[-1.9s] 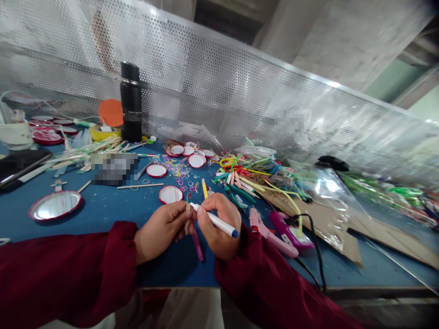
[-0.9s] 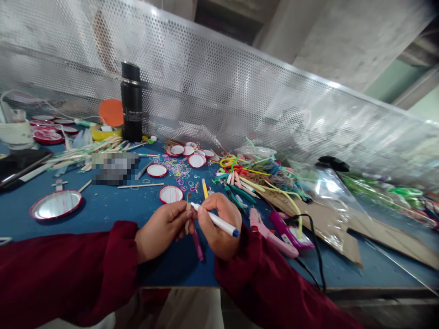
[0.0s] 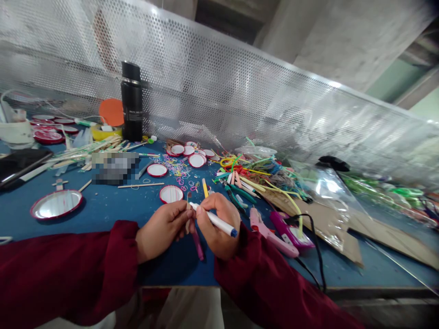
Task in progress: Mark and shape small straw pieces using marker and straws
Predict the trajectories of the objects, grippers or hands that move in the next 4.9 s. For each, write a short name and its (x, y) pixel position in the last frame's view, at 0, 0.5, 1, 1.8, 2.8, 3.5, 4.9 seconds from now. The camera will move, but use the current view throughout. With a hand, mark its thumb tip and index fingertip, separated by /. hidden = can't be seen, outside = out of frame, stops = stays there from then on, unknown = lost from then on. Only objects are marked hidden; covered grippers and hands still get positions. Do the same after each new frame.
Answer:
right hand: (201, 208)/(202, 213) (201, 208)/(202, 213) (201, 207)/(202, 214) (202, 207)/(203, 214) (199, 204)/(198, 201) (199, 207)/(200, 207) (196, 207)/(198, 207)

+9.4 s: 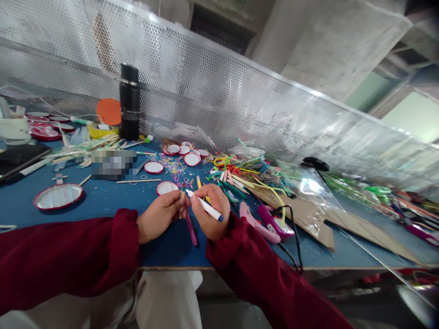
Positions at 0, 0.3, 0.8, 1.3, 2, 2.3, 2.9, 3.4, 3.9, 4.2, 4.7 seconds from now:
white marker with blue end: (205, 206) (205, 206) (204, 206) (205, 207) (203, 207) (203, 207) (215, 200) (212, 199) (212, 192) (207, 183) (202, 185)
small pale straw piece: (182, 195) (183, 195) (183, 195) (183, 195) (182, 194) (183, 194) (184, 197) (185, 195) (186, 197) (182, 195) (161, 201)
left hand: (195, 198)/(187, 210) (193, 197)/(188, 209) (190, 197)/(186, 209) (190, 198)/(185, 210) (192, 197)/(185, 212) (192, 197)/(185, 212) (194, 195)/(191, 207) (194, 193)/(188, 205) (193, 210)/(188, 212) (186, 199)/(181, 205) (167, 208)/(164, 210)
right hand: (194, 197)/(195, 198) (195, 198)/(195, 198) (193, 198)/(194, 199) (193, 198)/(194, 199) (193, 198)/(194, 199) (193, 198)/(193, 199) (204, 188)/(198, 183) (193, 194)/(201, 187) (189, 190)/(199, 187) (185, 184)/(195, 184) (195, 179)/(183, 173)

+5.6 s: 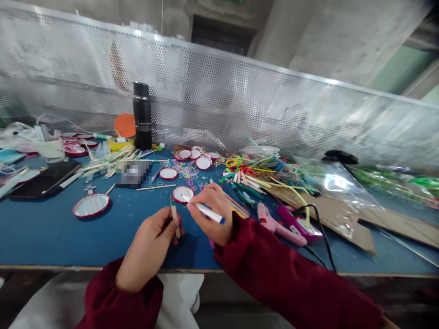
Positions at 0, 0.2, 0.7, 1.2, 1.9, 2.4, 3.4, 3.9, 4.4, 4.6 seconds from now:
white marker with blue end: (206, 211) (205, 212) (198, 218) (201, 218) (201, 225) (196, 228) (195, 226) stops
left hand: (182, 215)/(181, 230) (178, 215)/(180, 221) (177, 216)/(181, 214) (177, 214)/(179, 214) (176, 217)/(177, 231) (177, 214)/(176, 233) (177, 217)/(176, 235) stops
right hand: (190, 205)/(192, 207) (190, 207)/(187, 205) (191, 215)/(185, 210) (193, 213)/(187, 206) (188, 220)/(182, 217) (184, 224)/(190, 227) (185, 222)/(190, 225) (186, 220)/(192, 223) stops

